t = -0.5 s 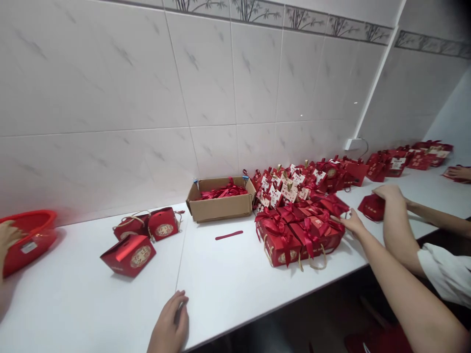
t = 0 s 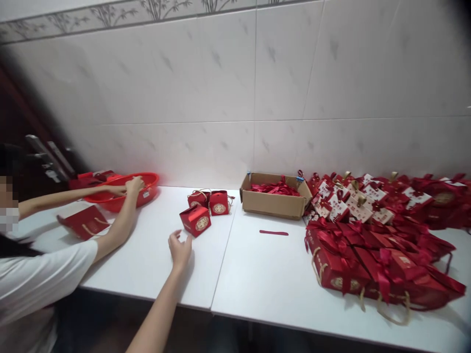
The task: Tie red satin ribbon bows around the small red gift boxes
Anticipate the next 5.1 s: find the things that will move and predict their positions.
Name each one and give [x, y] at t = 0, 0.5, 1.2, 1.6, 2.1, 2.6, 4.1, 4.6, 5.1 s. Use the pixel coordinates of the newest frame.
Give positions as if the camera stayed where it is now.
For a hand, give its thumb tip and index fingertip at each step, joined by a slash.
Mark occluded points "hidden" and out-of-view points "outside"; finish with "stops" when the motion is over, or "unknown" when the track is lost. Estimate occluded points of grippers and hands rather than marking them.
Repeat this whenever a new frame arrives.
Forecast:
small shiny red gift box with gold emblem: [196, 220] [216, 229] [256, 227] [255, 224] [257, 228] [256, 229] [260, 233] stops
red satin ribbon: hidden hidden [279, 188] [278, 198] [278, 220] [276, 226] [281, 226] stops
left hand: [190, 233]/[181, 230] [217, 230]/[205, 218] [253, 235]/[243, 208] [254, 234]/[243, 208] [256, 242]/[252, 217] [253, 235]/[257, 232] unknown

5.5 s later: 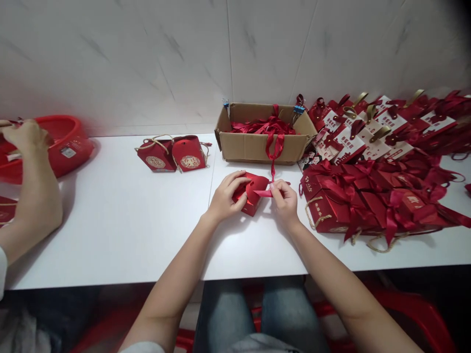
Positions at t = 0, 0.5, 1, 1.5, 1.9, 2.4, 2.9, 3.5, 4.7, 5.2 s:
small shiny red gift box with gold emblem: [250, 193] [253, 201] [257, 208] [257, 207] [254, 207] [254, 211] [255, 207] [256, 207] [251, 209] [243, 210]
red satin ribbon: [271, 186] [274, 187] [273, 188] [272, 191] [264, 189] [259, 193] [258, 189] [251, 193] [233, 189] [254, 191]
left hand: [245, 195]/[252, 182] [256, 205]/[258, 191] [252, 198]/[261, 192] [256, 201]/[260, 199] [247, 190]/[249, 193] [247, 198]/[250, 199] [235, 188]/[233, 187] [239, 193]/[235, 191] [190, 167]/[194, 172] [236, 187]/[222, 212]
right hand: [273, 185]/[277, 198] [278, 183]/[283, 196] [277, 186]/[282, 199] [270, 191]/[275, 204] [272, 190]/[263, 176] [262, 199]/[261, 199] [264, 196]/[263, 204] [261, 197]/[260, 204] [273, 190]/[269, 189] [266, 183]/[259, 190]

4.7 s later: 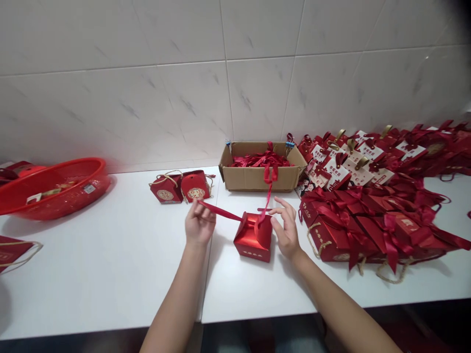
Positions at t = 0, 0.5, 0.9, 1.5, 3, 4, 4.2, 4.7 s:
red satin ribbon: [237, 218] [257, 219] [257, 219] [257, 214] [251, 223] [247, 227] [249, 229] [264, 231]
left hand: [199, 199]/[203, 204] [240, 216]/[228, 241] [234, 218]/[229, 230] [233, 202]/[231, 205] [225, 179]/[224, 177] [223, 163]/[213, 158] [223, 164]/[211, 159] [241, 165]/[229, 157]
right hand: [273, 218]/[270, 216] [267, 211]/[261, 218] [270, 214]/[266, 213] [296, 188]/[295, 186] [270, 171]/[269, 166] [264, 175]/[263, 168] [268, 176]/[268, 166] [281, 175]/[278, 165]

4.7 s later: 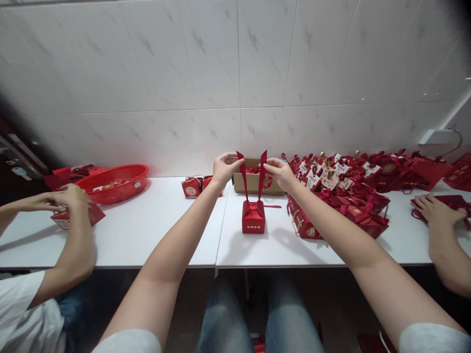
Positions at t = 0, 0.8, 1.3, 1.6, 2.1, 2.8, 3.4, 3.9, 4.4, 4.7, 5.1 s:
red satin ribbon: [257, 197] [259, 193] [259, 181] [262, 180] [256, 184] [256, 204] [255, 209] [258, 214] stops
left hand: [246, 160]/[241, 158] [254, 161]/[249, 160] [259, 171]/[259, 161] [259, 179]/[259, 180] [258, 186]/[257, 182] [217, 202]/[218, 201] [216, 213]/[215, 208] [254, 214]/[245, 207] [254, 211]/[242, 219] [251, 214]/[243, 220] [252, 215]/[244, 220]
right hand: [264, 165]/[264, 163] [262, 165]/[263, 164] [259, 164]/[258, 168] [263, 168]/[261, 174] [260, 184]/[257, 188] [301, 200]/[303, 206] [312, 203]/[317, 198] [264, 215]/[266, 215] [264, 214]/[273, 224] [267, 214]/[273, 222] [270, 210]/[266, 209]

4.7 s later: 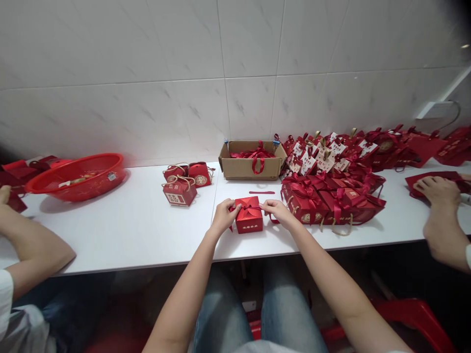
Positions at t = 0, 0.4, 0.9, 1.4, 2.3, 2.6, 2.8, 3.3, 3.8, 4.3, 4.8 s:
red satin ribbon: [249, 207] [251, 206] [249, 201] [247, 203] [244, 202] [245, 196] [246, 198] [246, 201] [245, 203] [247, 202] [249, 201]
left hand: [241, 204]/[232, 212] [242, 206]/[234, 211] [251, 192]/[250, 191] [238, 196]/[236, 202] [238, 200]/[239, 202] [246, 189]/[250, 188] [240, 188]/[238, 186] [246, 204]/[242, 197] [243, 203]/[244, 203] [248, 207]/[247, 200] [249, 210]/[249, 197]
right hand: [259, 204]/[266, 211] [261, 201]/[257, 199] [251, 197]/[249, 194] [251, 199]/[251, 198] [248, 200]/[244, 200] [245, 202]/[245, 207] [247, 199]/[246, 204] [248, 201]/[250, 199] [248, 204]/[245, 203] [250, 201]/[248, 206] [249, 203]/[253, 207]

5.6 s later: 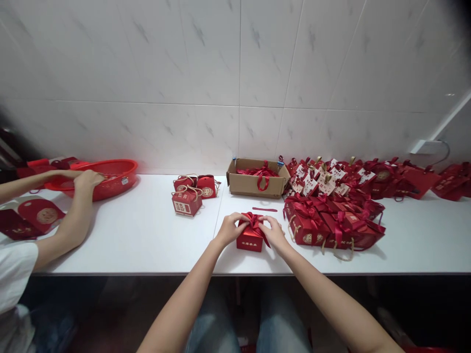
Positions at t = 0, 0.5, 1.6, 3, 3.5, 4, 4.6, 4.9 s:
left hand: [247, 223]/[251, 223] [245, 223]/[249, 224] [246, 221]/[250, 221] [243, 216]/[245, 223] [247, 213]/[249, 218] unknown
right hand: [259, 224]/[256, 219] [257, 220]/[253, 219] [257, 221]/[257, 221] [262, 225]/[248, 224] [261, 226]/[250, 223] [262, 225]/[252, 219] [262, 219]/[256, 213] [265, 213]/[267, 221]

